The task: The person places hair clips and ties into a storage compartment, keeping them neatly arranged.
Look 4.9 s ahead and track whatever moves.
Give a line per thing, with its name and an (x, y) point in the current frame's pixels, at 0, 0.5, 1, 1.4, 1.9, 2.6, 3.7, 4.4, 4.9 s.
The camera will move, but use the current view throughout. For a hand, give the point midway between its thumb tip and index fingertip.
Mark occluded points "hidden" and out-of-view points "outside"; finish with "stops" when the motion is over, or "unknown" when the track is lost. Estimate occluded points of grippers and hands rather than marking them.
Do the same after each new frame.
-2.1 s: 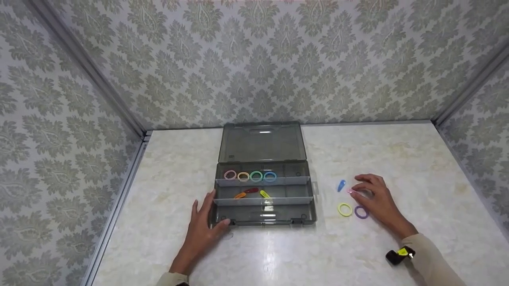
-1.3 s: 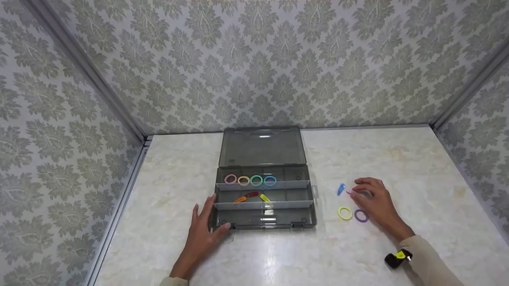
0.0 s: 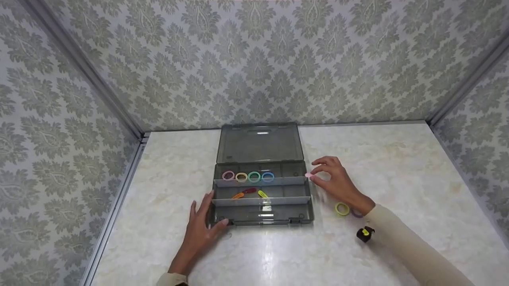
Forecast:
pink hair clip: (309, 176) (294, 180) (284, 184) (278, 190) stops
right hand: (306, 175) (289, 180) (280, 183) (274, 188) (270, 190) (278, 184) (332, 174) (334, 183) (333, 185)

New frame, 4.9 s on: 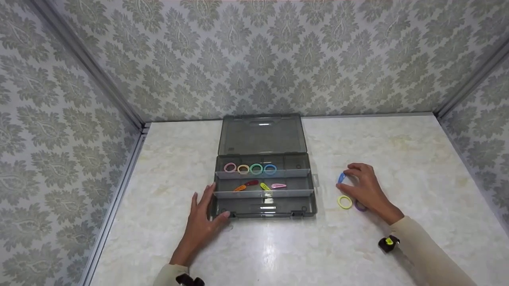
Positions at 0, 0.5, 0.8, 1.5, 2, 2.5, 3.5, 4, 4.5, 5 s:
blue hair clip: (341, 178) (339, 176) (334, 173) (309, 173) (298, 178) (295, 183) stops
right hand: (336, 178) (333, 177) (328, 174) (303, 174) (294, 178) (290, 182) (291, 182) (311, 176) (329, 188) (337, 197)

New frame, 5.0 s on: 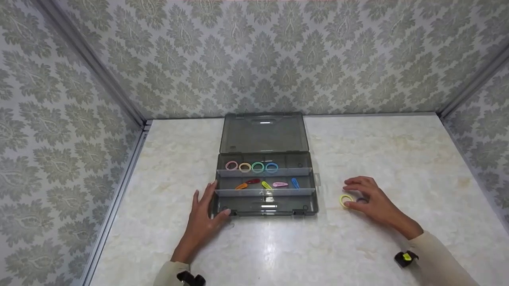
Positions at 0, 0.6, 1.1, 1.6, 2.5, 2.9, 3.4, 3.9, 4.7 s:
yellow hair tie: (347, 201) (346, 201) (346, 201) (345, 190) (324, 165) (312, 160) (299, 158) (290, 161) (285, 166)
right hand: (338, 196) (340, 200) (340, 201) (339, 189) (317, 165) (306, 160) (293, 158) (284, 161) (279, 165)

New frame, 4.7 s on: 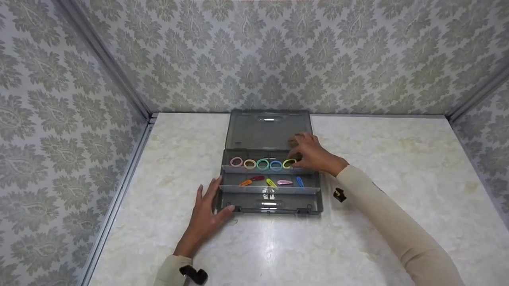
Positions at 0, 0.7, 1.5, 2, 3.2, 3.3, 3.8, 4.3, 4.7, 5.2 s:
purple hair tie: (368, 205) (368, 205) (368, 205) (368, 205) (368, 205) (368, 205) (367, 205) (365, 202) (363, 198) (355, 185)
right hand: (285, 163) (288, 160) (315, 159) (334, 167) (358, 199) (358, 200) (360, 204) (359, 202) (357, 197) (349, 185)

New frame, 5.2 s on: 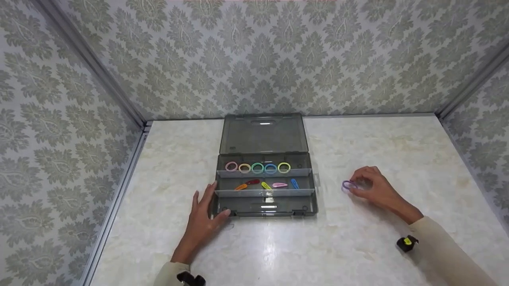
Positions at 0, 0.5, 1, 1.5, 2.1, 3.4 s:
purple hair tie: (349, 185) (339, 173) (318, 188) (320, 189) (327, 169) (299, 163)
right hand: (344, 185) (334, 174) (322, 171) (314, 187) (319, 171) (292, 163)

